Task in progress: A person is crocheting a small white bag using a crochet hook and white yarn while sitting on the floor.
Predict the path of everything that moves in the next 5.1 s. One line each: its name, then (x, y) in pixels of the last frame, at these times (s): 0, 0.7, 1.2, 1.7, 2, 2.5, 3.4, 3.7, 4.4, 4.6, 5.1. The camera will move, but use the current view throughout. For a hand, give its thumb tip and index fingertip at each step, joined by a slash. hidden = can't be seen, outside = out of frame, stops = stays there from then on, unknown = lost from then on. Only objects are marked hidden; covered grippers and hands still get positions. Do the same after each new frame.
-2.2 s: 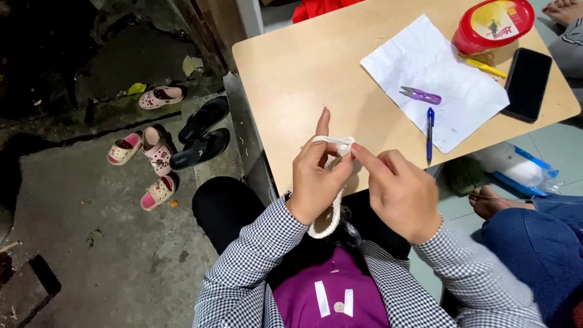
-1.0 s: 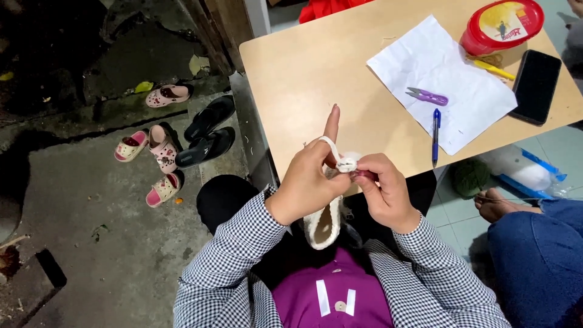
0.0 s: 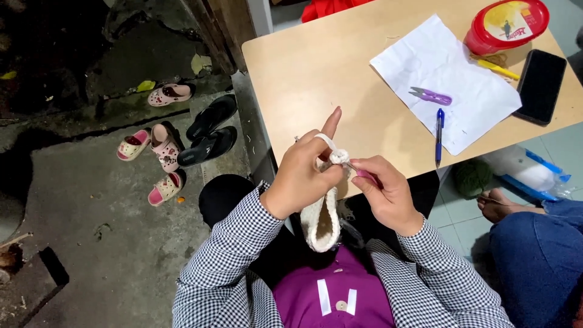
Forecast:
white crocheted bag: (322, 217) (332, 197) (341, 219) (313, 178) (331, 214) (327, 213) (336, 218) (357, 198) (345, 200) (351, 212) (330, 200)
pink-handled crochet hook: (361, 172) (377, 167) (387, 172) (392, 185) (397, 184) (404, 189) (404, 194) (374, 159) (381, 134) (368, 147) (351, 156)
left hand: (338, 165)/(334, 160) (352, 170)/(345, 167) (357, 184)/(376, 168) (378, 177)/(383, 138) (378, 185)/(373, 175) (372, 192)/(372, 188) (374, 198)/(371, 197) (376, 167)/(370, 162) (345, 173)/(351, 140) (351, 169)/(346, 149) (337, 153)/(338, 143)
right hand: (354, 178)/(351, 161) (400, 178)/(377, 163) (402, 181)/(374, 164) (397, 176)/(391, 159) (400, 185)/(399, 176) (412, 192)/(407, 180) (414, 198)/(401, 185) (389, 164)/(375, 152) (392, 148)/(383, 133) (375, 157)/(367, 142) (356, 159)/(350, 139)

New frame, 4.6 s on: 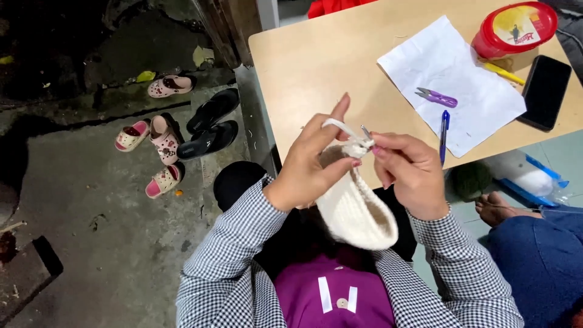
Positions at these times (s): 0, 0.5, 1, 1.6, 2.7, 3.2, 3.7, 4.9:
white crocheted bag: (355, 208) (334, 195) (331, 195) (322, 189) (323, 190) (328, 194) (350, 199) (327, 198)
pink-handled crochet hook: (373, 143) (356, 152) (358, 143) (341, 138) (339, 137) (343, 135) (345, 140) (342, 139)
left hand: (357, 165)/(353, 144) (343, 147)/(345, 138) (339, 141)/(338, 92) (321, 133)/(318, 128) (315, 134)/(318, 80) (330, 138)/(335, 114) (329, 151)/(329, 138) (320, 143)/(323, 129)
right hand: (381, 154)/(373, 139) (361, 155)/(356, 134) (363, 142)/(357, 122) (345, 134)/(339, 120) (345, 132)/(336, 119) (349, 130)/(342, 118) (350, 140)/(344, 126) (348, 140)/(342, 127)

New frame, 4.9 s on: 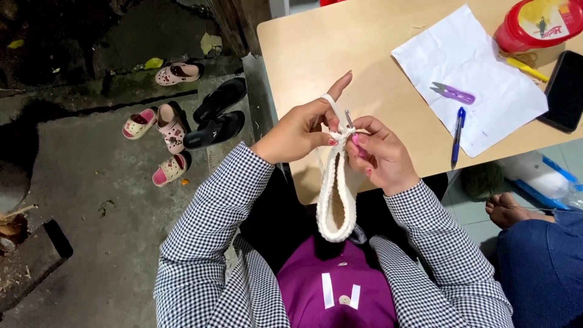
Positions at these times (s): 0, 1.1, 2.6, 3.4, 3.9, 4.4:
white crocheted bag: (336, 196) (356, 201) (340, 202) (335, 200) (342, 203) (345, 212)
pink-handled crochet hook: (354, 136) (384, 161) (352, 167) (357, 176) (361, 181) (363, 188)
left hand: (331, 139)/(335, 124) (350, 154)/(350, 145) (337, 161)/(324, 117) (341, 170)/(348, 153) (342, 164)/(355, 167) (343, 157)/(361, 159)
right hand: (360, 136)/(354, 123) (394, 159)/(362, 147) (354, 170)/(354, 158) (356, 179)/(356, 170) (361, 183)/(361, 173) (360, 188)/(352, 185)

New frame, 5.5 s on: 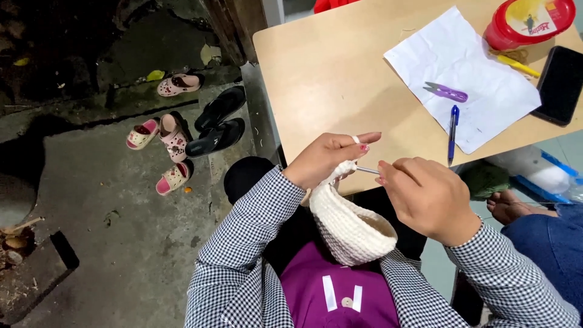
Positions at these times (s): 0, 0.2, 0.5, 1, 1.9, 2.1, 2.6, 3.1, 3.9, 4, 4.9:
white crocheted bag: (350, 226) (350, 227) (344, 227) (342, 228) (338, 199) (328, 198) (336, 198) (331, 203) (330, 204) (332, 203) (336, 204)
pink-handled crochet hook: (373, 171) (374, 173) (376, 185) (366, 180) (405, 159) (400, 163) (397, 171) (399, 183) (399, 191) stops
left hand: (364, 147)/(359, 163) (365, 151)/(364, 162) (368, 170)/(350, 179) (352, 205)/(370, 175) (382, 166)/(392, 138) (376, 173)/(386, 106) (369, 183)/(397, 119) (363, 193)/(403, 152) (362, 197)/(365, 187) (366, 197)/(358, 186) (367, 194)/(360, 186)
right hand: (385, 175)/(382, 166) (388, 178)/(383, 167) (393, 190)/(388, 183) (384, 187)/(359, 172) (414, 169)/(401, 151) (413, 173)/(404, 161) (415, 172)/(415, 167) (413, 186)/(408, 179) (416, 199)/(409, 191) (418, 203)/(405, 194) (420, 202)/(405, 196)

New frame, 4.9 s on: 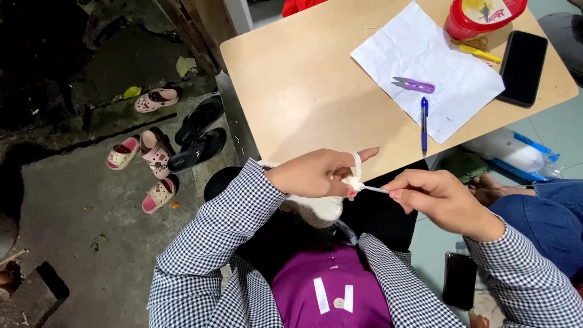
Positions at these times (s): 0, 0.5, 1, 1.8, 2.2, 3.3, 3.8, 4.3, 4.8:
white crocheted bag: (317, 206) (338, 202) (392, 196) (361, 158) (353, 142) (309, 184) (356, 179) (355, 154) (352, 143)
pink-handled crochet hook: (381, 190) (373, 172) (401, 153) (381, 161) (364, 174) (348, 178) (380, 161) (375, 134) (375, 141)
left hand: (347, 193)/(339, 186) (371, 185)/(366, 171) (360, 177)/(377, 141) (359, 168)/(361, 138) (337, 181)/(337, 133) (290, 163)/(292, 151) (311, 163)/(323, 143) (320, 158)/(325, 146) (340, 195)/(359, 177)
right hand: (399, 197)/(384, 192) (381, 178)/(368, 161) (399, 162)/(392, 146) (370, 173)/(373, 140) (340, 195)/(347, 167) (341, 192)/(328, 165) (360, 158)/(372, 146) (378, 128)/(386, 135) (383, 128)/(376, 138)

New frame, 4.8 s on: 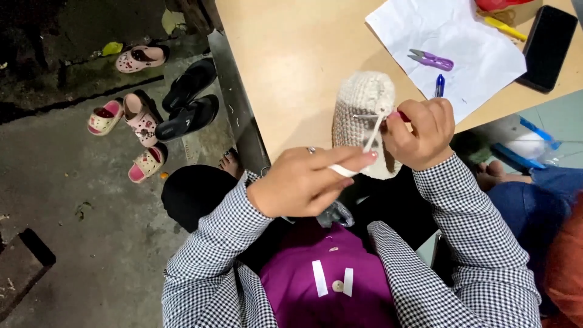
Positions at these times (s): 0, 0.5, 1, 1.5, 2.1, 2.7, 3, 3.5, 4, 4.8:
white crocheted bag: (363, 118) (364, 120) (365, 117) (372, 120) (368, 124) (363, 134) (361, 135) (362, 138) (375, 177) (353, 199)
pink-handled crochet hook: (386, 117) (382, 104) (386, 100) (408, 109) (400, 116) (378, 119) (377, 129) (374, 123) (395, 132) (385, 133)
left hand: (346, 174)/(369, 156) (378, 178)/(404, 163) (380, 174)/(408, 155) (368, 171)/(387, 156) (354, 171)/(358, 159) (362, 122)/(363, 128) (348, 136)/(347, 131) (340, 114)/(352, 108) (377, 145)/(379, 129) (363, 129)/(376, 113)
right hand: (396, 103)/(388, 114) (393, 104)/(397, 107) (390, 103)/(400, 100) (408, 107)/(411, 102) (379, 119)/(411, 97) (381, 123)/(394, 105) (374, 130)/(384, 116) (392, 128)/(390, 121) (407, 139)/(397, 129) (387, 140)/(393, 135)

